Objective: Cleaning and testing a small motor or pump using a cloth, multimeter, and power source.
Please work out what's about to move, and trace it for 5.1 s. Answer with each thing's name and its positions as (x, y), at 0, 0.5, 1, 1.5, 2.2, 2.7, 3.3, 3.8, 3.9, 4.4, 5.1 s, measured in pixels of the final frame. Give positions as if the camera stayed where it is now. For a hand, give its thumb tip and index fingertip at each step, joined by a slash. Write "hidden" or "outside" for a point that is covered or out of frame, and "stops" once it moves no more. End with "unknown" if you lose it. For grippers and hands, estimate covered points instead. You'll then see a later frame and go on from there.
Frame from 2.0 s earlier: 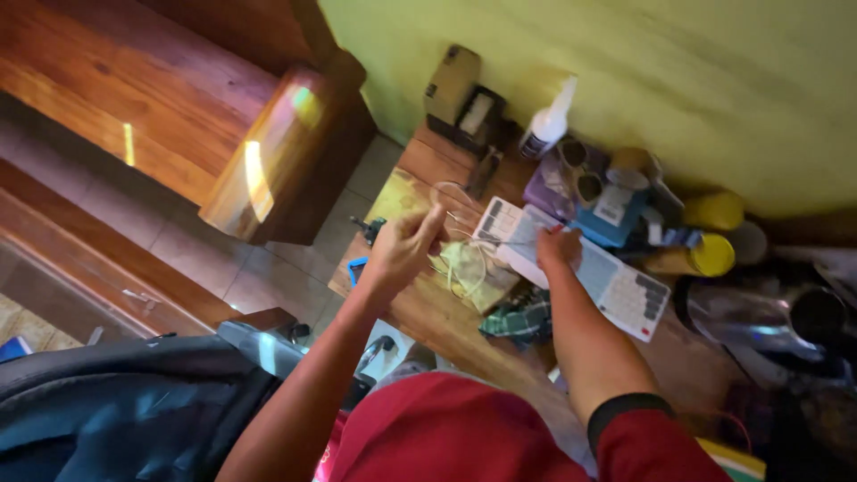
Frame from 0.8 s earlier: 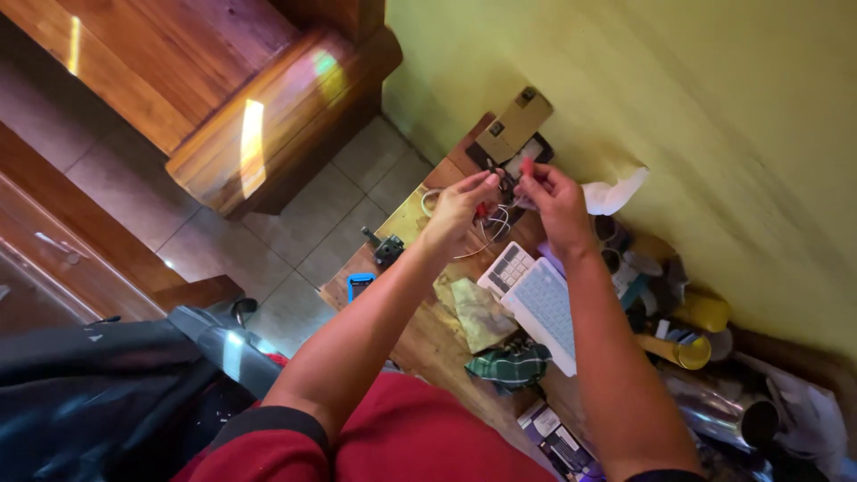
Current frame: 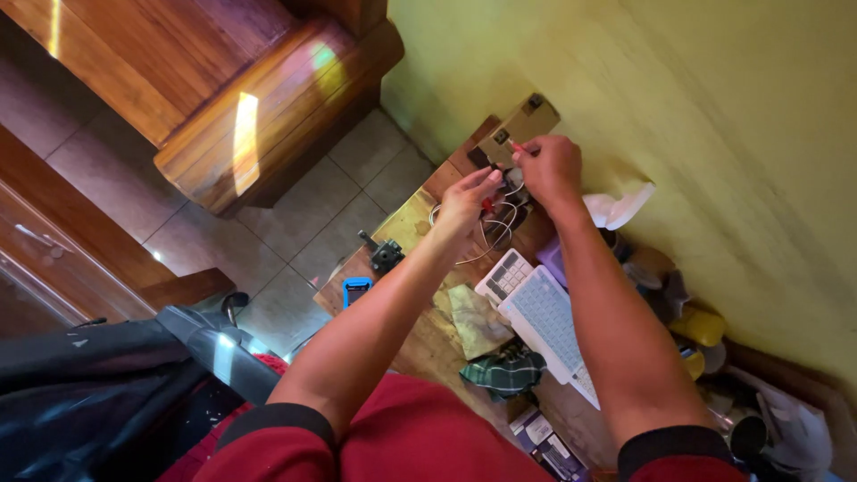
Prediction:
white cable with red and black alligator clips: (491, 218) (484, 220) (486, 222) (498, 212) (507, 208) (511, 207) (507, 203) (507, 189) (510, 189) (503, 215) (487, 238)
left hand: (496, 171)/(501, 168) (492, 164)/(497, 163) (495, 156)/(505, 156) (484, 195)/(498, 174) (501, 197)/(505, 187) (499, 196)/(503, 187) (493, 198)/(495, 190) (482, 196)/(487, 193) (486, 204)/(493, 201) (448, 271)/(445, 271) (471, 281)/(455, 268)
right hand: (514, 154)/(523, 147) (505, 138)/(517, 143) (507, 158)/(506, 148) (538, 133)/(546, 130) (545, 117)/(548, 114) (550, 118)/(552, 115) (537, 109)/(545, 101) (511, 232)/(503, 200) (502, 238)/(500, 207) (505, 254)/(499, 247) (480, 287)/(484, 285)

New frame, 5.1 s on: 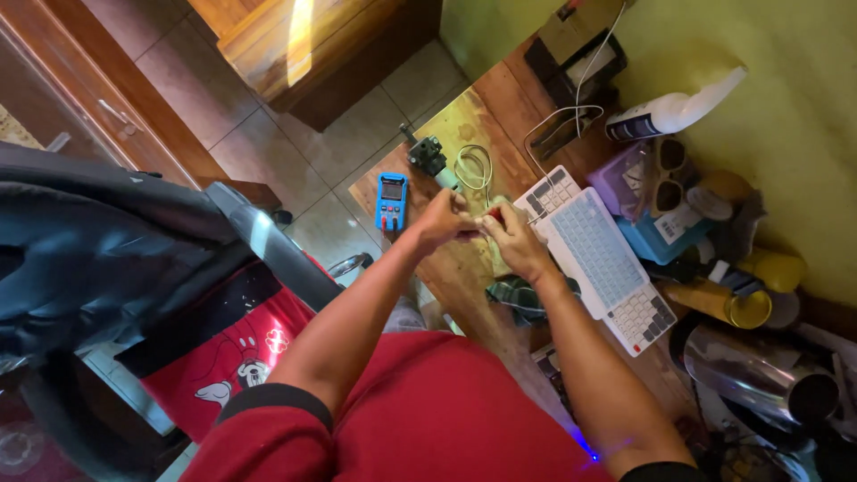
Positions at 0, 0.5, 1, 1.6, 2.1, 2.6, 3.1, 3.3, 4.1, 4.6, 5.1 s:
white cable with red and black alligator clips: (498, 171) (494, 179) (493, 174) (504, 161) (519, 143) (523, 140) (526, 142) (523, 145) (517, 155) stops
small silver motor with black pump head: (434, 163) (428, 166) (427, 161) (441, 134) (456, 126) (467, 130) (464, 128) (461, 123) (464, 125) (459, 126) (457, 130)
left hand: (481, 219)/(466, 206) (441, 170)/(427, 184) (441, 159)/(421, 178) (429, 118)/(450, 142) (445, 112)/(467, 130) (456, 116)/(476, 134) (454, 118)/(480, 135) (449, 113)/(473, 128) (456, 114)/(471, 124) (452, 116)/(467, 127) (449, 120)/(465, 132)
right hand: (483, 219)/(488, 219) (505, 210)/(502, 204) (504, 210)/(502, 204) (515, 172)/(510, 164) (514, 145)/(517, 135) (526, 141)/(528, 136) (533, 145)/(543, 131) (522, 152)/(542, 129) (509, 154)/(524, 152) (506, 156)/(522, 152) (528, 148)/(527, 144)

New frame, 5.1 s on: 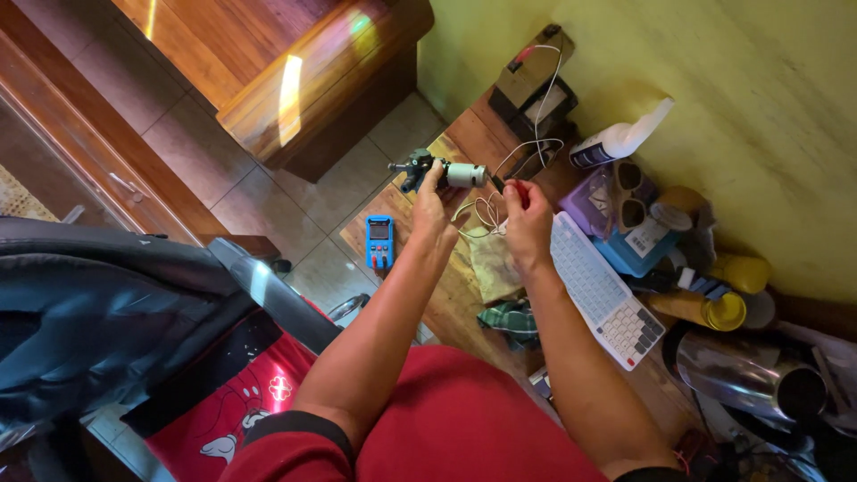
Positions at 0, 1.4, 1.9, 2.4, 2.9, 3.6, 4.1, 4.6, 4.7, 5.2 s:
right hand: (510, 186)/(509, 182) (493, 191)/(495, 185) (519, 189)/(515, 174) (498, 191)/(499, 180) stops

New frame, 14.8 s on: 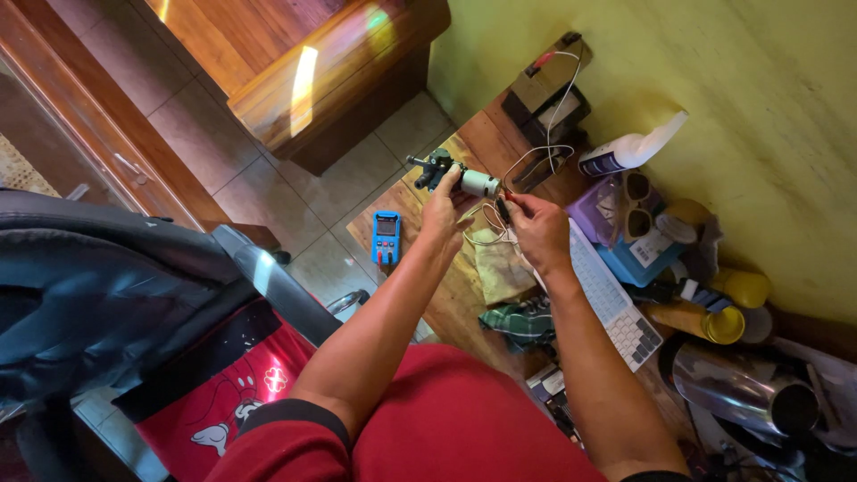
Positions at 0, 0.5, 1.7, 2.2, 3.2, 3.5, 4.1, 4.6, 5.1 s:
white cable with red and black alligator clips: (502, 208) (505, 210) (515, 199) (514, 203) (511, 197) (513, 197) (512, 201) (512, 181) (513, 174)
small silver motor with black pump head: (458, 177) (447, 173) (447, 177) (444, 182) (446, 193) (449, 191) (447, 190) (465, 165) (468, 164)
left hand: (454, 169)/(468, 182) (445, 165)/(459, 173) (452, 165)/(453, 179) (450, 175)/(448, 190) (452, 186)/(444, 199) (452, 184)/(452, 200) (447, 181)/(449, 197) (457, 153)/(474, 176) (461, 152)/(479, 179)
right hand: (505, 202)/(507, 195) (531, 201)/(530, 200) (574, 201)/(560, 206) (542, 210)/(535, 210) (543, 201)/(550, 206) (531, 207)/(537, 202) (538, 199)/(541, 189) (514, 179)/(523, 182) (511, 177)/(522, 184)

